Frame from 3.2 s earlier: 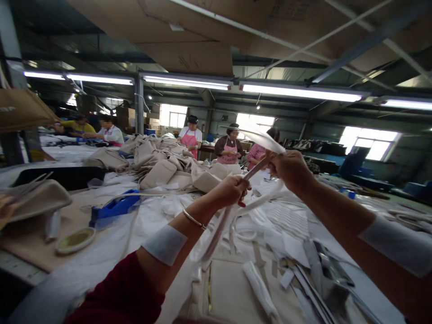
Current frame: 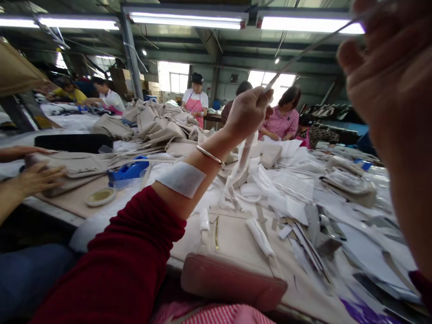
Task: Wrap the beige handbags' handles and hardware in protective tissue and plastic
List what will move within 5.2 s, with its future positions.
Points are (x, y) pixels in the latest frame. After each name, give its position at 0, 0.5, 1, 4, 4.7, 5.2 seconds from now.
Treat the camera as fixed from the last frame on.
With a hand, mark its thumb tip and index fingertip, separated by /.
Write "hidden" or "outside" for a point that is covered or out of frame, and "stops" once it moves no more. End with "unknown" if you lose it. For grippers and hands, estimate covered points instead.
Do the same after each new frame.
beige handbag with gold zipper: (233, 254) (233, 254) (233, 254) (233, 254) (229, 273) (231, 268)
beige strap in protective sleeve: (260, 103) (237, 121) (222, 176) (207, 176) stops
white protective wrapping sheet: hidden hidden hidden (274, 149) (235, 224) (225, 214)
left hand: (271, 88)/(271, 102) (247, 49)/(252, 62) (228, 158)/(226, 156) (206, 231)/(204, 228) (203, 229)/(198, 223) (204, 227)/(199, 227)

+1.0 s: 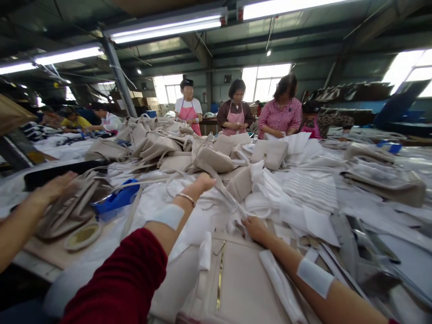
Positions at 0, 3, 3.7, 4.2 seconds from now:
beige handbag with gold zipper: (238, 286) (238, 286) outside outside
beige strap in protective sleeve: (223, 189) (205, 191) stops
white protective wrapping sheet: hidden (278, 158) (235, 277) (220, 261)
left hand: (222, 173)/(220, 169) (196, 288)/(197, 278) (192, 285)/(190, 268) (192, 285)/(189, 279)
right hand: (239, 220)/(240, 222) (302, 172)/(297, 161) (269, 292)/(261, 283) outside/(281, 287)

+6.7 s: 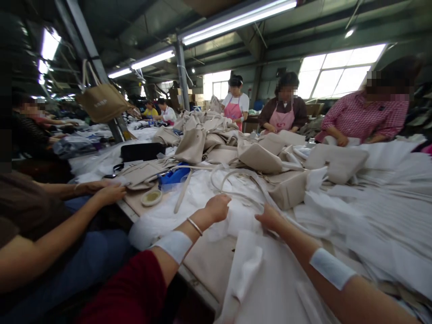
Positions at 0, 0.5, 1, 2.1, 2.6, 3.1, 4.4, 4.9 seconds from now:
beige strap in protective sleeve: (240, 184) (248, 178) (268, 179) (265, 190) (238, 188) (248, 211) (247, 207) (249, 212)
left hand: (229, 208)/(232, 205) (227, 173)/(228, 171) (273, 193)/(274, 175) (257, 228)/(254, 233) (244, 202)/(247, 208) (244, 222)/(239, 220) (245, 237)/(246, 249) (239, 232)/(237, 237)
right hand: (257, 217)/(259, 209) (265, 205)/(265, 202) (273, 164)/(264, 168) (255, 191)/(261, 202) (257, 204)/(248, 228) unknown

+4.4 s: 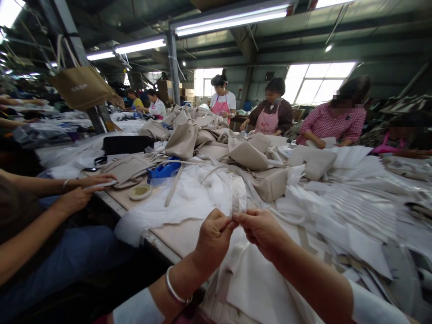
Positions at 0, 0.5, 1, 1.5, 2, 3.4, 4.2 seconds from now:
beige strap in protective sleeve: (237, 198) (238, 202) (237, 209) (241, 208) (236, 207) (241, 214) (245, 223)
left hand: (236, 221)/(237, 231) (232, 215)/(229, 221) (238, 232)/(236, 241) (238, 228)/(238, 240) (242, 229)/(230, 242) (243, 237)/(237, 244) (246, 237)/(242, 246)
right hand: (233, 213)/(243, 223) (238, 227)/(237, 236) (233, 226)/(241, 236) (241, 228)/(252, 243) (237, 240)/(239, 245) (234, 222)/(247, 232) (243, 217)/(253, 229)

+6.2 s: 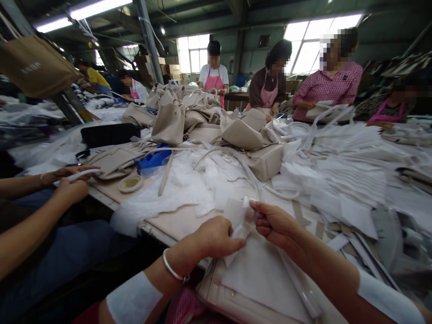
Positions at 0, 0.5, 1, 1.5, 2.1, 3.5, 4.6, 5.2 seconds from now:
beige strap in protective sleeve: (243, 216) (248, 212) (247, 218) (242, 221) (240, 218) (246, 223) (227, 236) (245, 223)
left hand: (243, 242)/(231, 245) (249, 227)/(242, 228) (239, 221)/(238, 231) (239, 229)/(239, 245) (240, 226)/(241, 247) (241, 245)/(238, 239) (238, 243)/(238, 245) (242, 236)/(244, 236)
right hand: (251, 202)/(259, 209) (240, 224)/(248, 233) (243, 229)/(248, 242) (236, 229)/(239, 242) (237, 238)/(233, 246) (240, 235)/(242, 234) (232, 236)/(229, 234) (302, 208)/(292, 199)

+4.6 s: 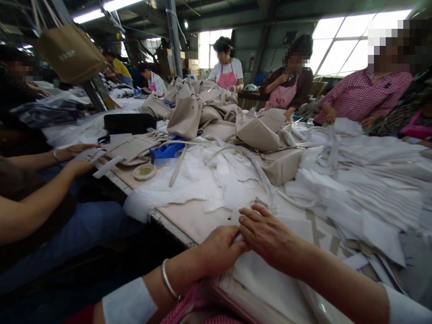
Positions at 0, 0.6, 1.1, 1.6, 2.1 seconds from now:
beige strap in protective sleeve: (240, 237) (259, 226) (259, 223) (258, 228) (261, 223)
left hand: (252, 245)/(250, 247) (256, 239)/(256, 240) (254, 238)/(254, 246) (253, 245)/(252, 255) (260, 237)/(256, 237)
right hand: (245, 237)/(242, 235) (327, 220)/(314, 209) (311, 234)/(314, 234) (304, 234)/(302, 236) (314, 222)/(312, 214)

